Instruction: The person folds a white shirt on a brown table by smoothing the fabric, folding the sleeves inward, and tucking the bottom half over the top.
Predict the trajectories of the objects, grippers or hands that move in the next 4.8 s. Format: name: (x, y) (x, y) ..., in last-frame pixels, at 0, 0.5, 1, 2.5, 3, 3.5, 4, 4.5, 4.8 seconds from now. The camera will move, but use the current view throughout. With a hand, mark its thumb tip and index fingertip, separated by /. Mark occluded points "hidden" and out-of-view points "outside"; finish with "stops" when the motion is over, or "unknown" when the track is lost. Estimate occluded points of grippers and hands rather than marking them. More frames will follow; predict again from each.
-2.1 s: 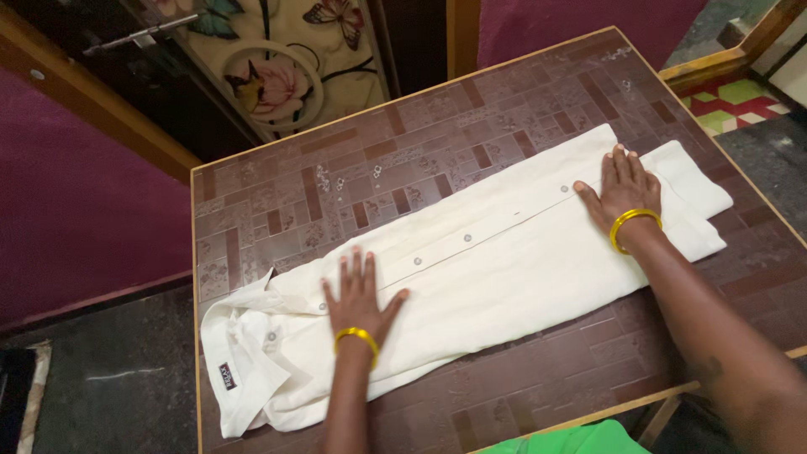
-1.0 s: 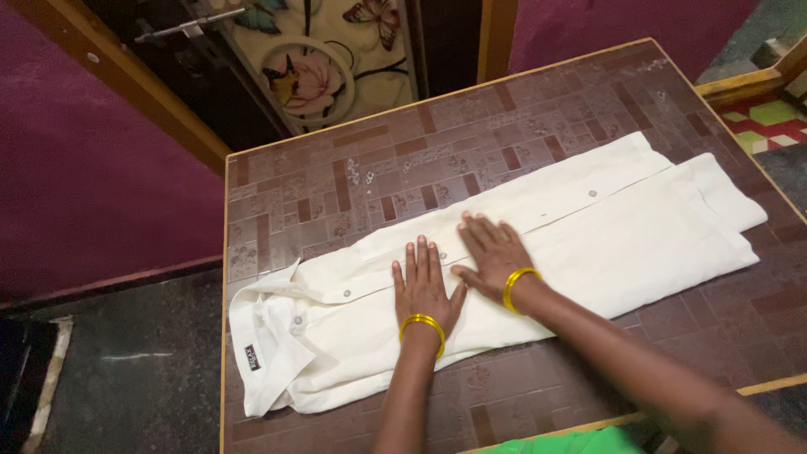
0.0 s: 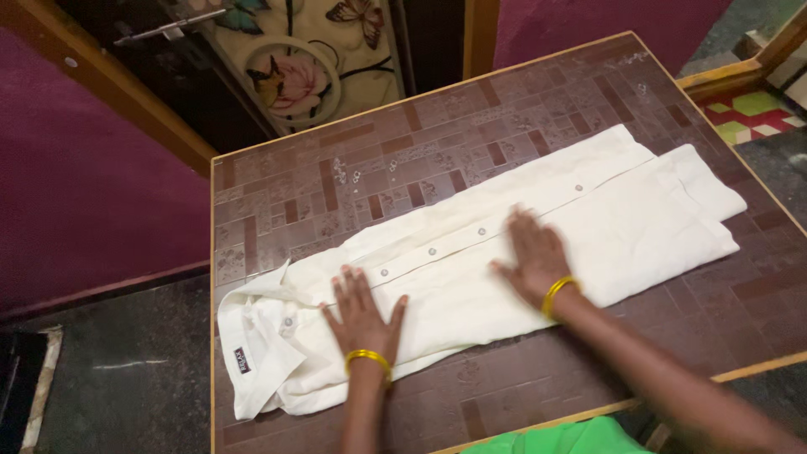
white button-up shirt: (477, 271) (477, 271) (477, 271) (445, 196) (445, 222) (444, 225) (446, 226) (465, 256) (468, 255)
left hand: (410, 297)/(360, 265) (473, 307)/(428, 266) (412, 305)/(371, 268) (311, 291)/(313, 277) (347, 278)/(313, 274) (422, 258)/(374, 227) (403, 276)/(354, 246) (414, 297)/(373, 282) (398, 264)/(374, 237)
right hand: (493, 265)/(514, 216) (493, 290)/(507, 240) (600, 209)/(637, 174) (637, 151)/(633, 149) (618, 164)/(632, 138) (498, 205)/(518, 166) (561, 193)/(586, 173) (595, 205)/(611, 199) (543, 196)/(539, 170)

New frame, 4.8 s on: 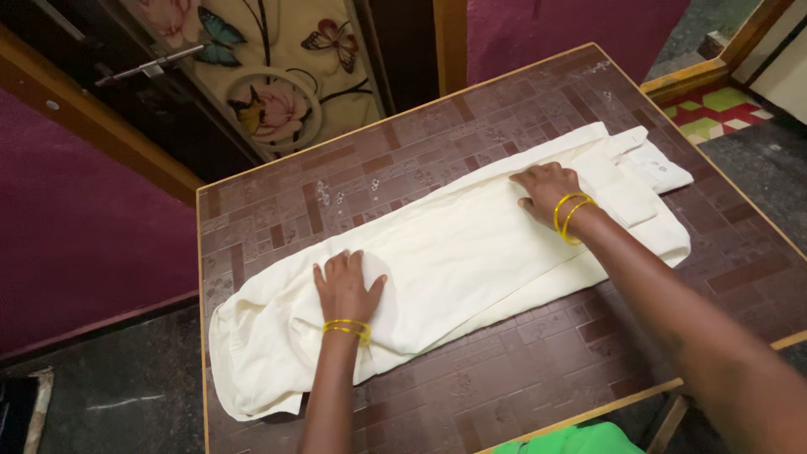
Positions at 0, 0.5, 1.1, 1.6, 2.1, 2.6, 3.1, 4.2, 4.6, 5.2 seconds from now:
left hand: (384, 279)/(359, 253) (389, 281)/(368, 242) (391, 293)/(388, 281) (376, 305)/(376, 289) (370, 294)/(374, 276) (378, 299)/(376, 284) (382, 313)/(373, 307) (302, 274)/(281, 268) (281, 288)/(279, 284) (259, 292)/(257, 291)
right hand: (521, 204)/(516, 179) (557, 240)/(553, 221) (584, 242)/(574, 229) (597, 281)/(589, 256) (586, 205)/(572, 191) (589, 223)/(581, 199) (610, 244)/(606, 228) (628, 252)/(614, 234) (595, 258)/(589, 248) (606, 257)/(607, 247)

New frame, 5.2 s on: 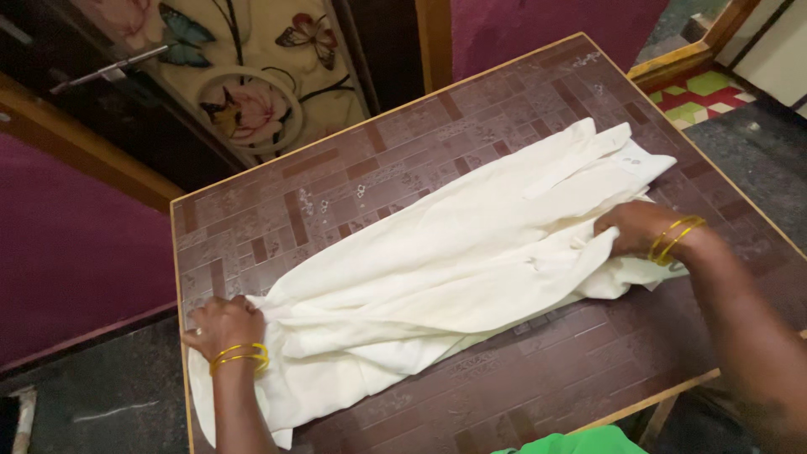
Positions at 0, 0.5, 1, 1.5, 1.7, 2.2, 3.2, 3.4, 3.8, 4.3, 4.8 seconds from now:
white button-up shirt: (435, 277) (426, 281) (427, 283) (416, 289) (414, 292) (411, 286) (414, 285) (413, 289) (418, 285) (424, 287) (424, 283)
left hand: (245, 310)/(243, 308) (332, 293)/(322, 278) (347, 311)/(349, 315) (314, 327)/(320, 330) (307, 334)/(312, 334) (329, 312)/(289, 279) (448, 360)/(403, 298) (439, 349)/(407, 305) (393, 344)/(400, 325) (442, 313)/(418, 279) (451, 309)/(417, 266)
right hand: (602, 258)/(603, 247) (593, 268)/(588, 247) (590, 268)/(581, 231) (593, 269)/(586, 246) (592, 269)/(586, 246) (595, 236)/(593, 201) (542, 241)/(541, 186) (583, 217)/(579, 192) (622, 223)/(609, 219) (515, 257)/(524, 210) (473, 260)/(479, 214)

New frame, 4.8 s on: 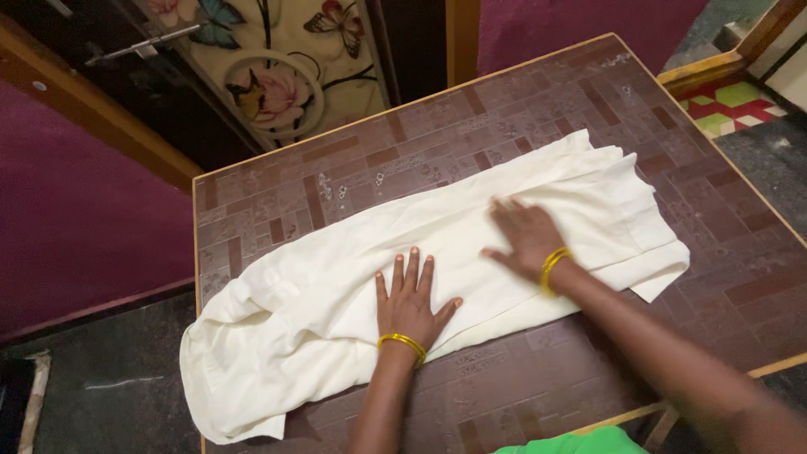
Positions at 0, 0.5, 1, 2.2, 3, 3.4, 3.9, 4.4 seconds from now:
left hand: (460, 301)/(428, 256) (465, 297)/(427, 252) (460, 291)/(412, 245) (436, 280)/(395, 247) (428, 277)/(388, 248) stops
right hand: (484, 254)/(493, 208) (546, 201)/(568, 163) (448, 272)/(454, 229) (463, 267)/(467, 225) (599, 203)/(657, 177) (593, 221)/(634, 191) (612, 215)/(631, 193) (633, 178)/(653, 144)

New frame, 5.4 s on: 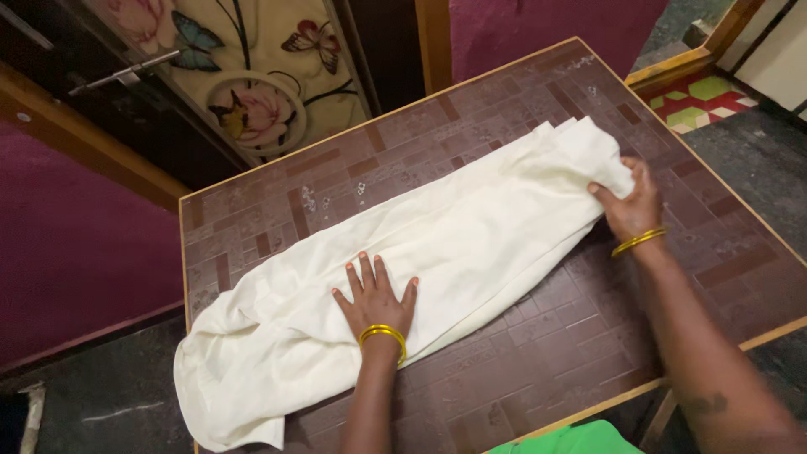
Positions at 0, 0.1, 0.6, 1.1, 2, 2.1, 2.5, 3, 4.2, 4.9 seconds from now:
white button-up shirt: (419, 275) (426, 271) (439, 252) (442, 248) (437, 239) (437, 239) (437, 239) (436, 247) stops
left hand: (416, 281)/(375, 256) (425, 276)/(385, 250) (467, 277)/(420, 236) (378, 296)/(332, 269) (427, 259)/(403, 227) (421, 260)/(388, 230) (414, 263)/(374, 233) (402, 280)/(361, 248) (420, 259)/(379, 238) (358, 245)/(314, 225)
right hand: (592, 189)/(619, 166) (611, 181)/(642, 157) (501, 242)/(519, 201) (521, 224)/(536, 186) (433, 280)/(429, 238) (439, 268)/(438, 225) (544, 192)/(568, 157) (552, 204)/(579, 170) (501, 190)/(515, 158) (501, 182)/(516, 147)

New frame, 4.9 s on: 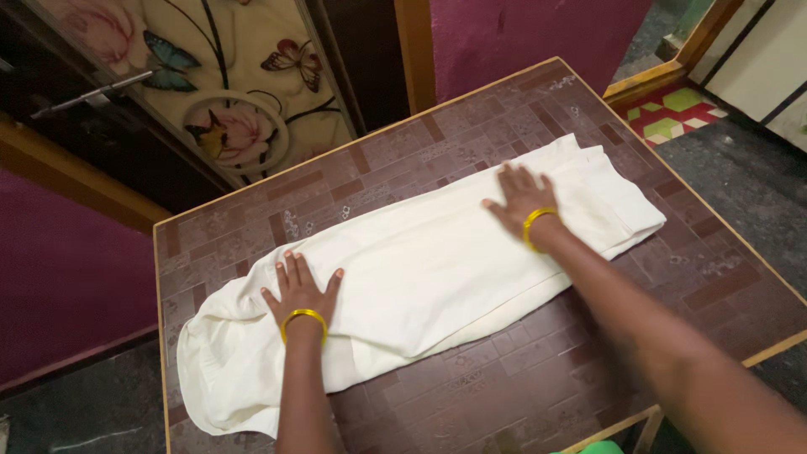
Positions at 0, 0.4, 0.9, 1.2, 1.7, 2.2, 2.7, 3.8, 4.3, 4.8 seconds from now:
white button-up shirt: (419, 272) (419, 272) (419, 272) (419, 272) (419, 272) (419, 272) (419, 272) (433, 275) (422, 291) (419, 289)
left hand: (342, 271)/(297, 251) (435, 272)/(392, 237) (444, 295)/(392, 260) (376, 306)/(333, 280) (470, 299)/(424, 261) (442, 297)/(388, 264) (466, 305)/(424, 264) (286, 333)/(277, 320) (273, 314)/(264, 316) (352, 350)/(345, 354)
right hand: (484, 204)/(499, 170) (468, 241)/(481, 201) (517, 238)/(535, 198) (541, 226)/(565, 191) (446, 311)/(439, 266) (545, 233)/(572, 196) (411, 277)/(413, 241) (432, 272)/(440, 232) (414, 281)/(417, 234) (356, 339)/(349, 322)

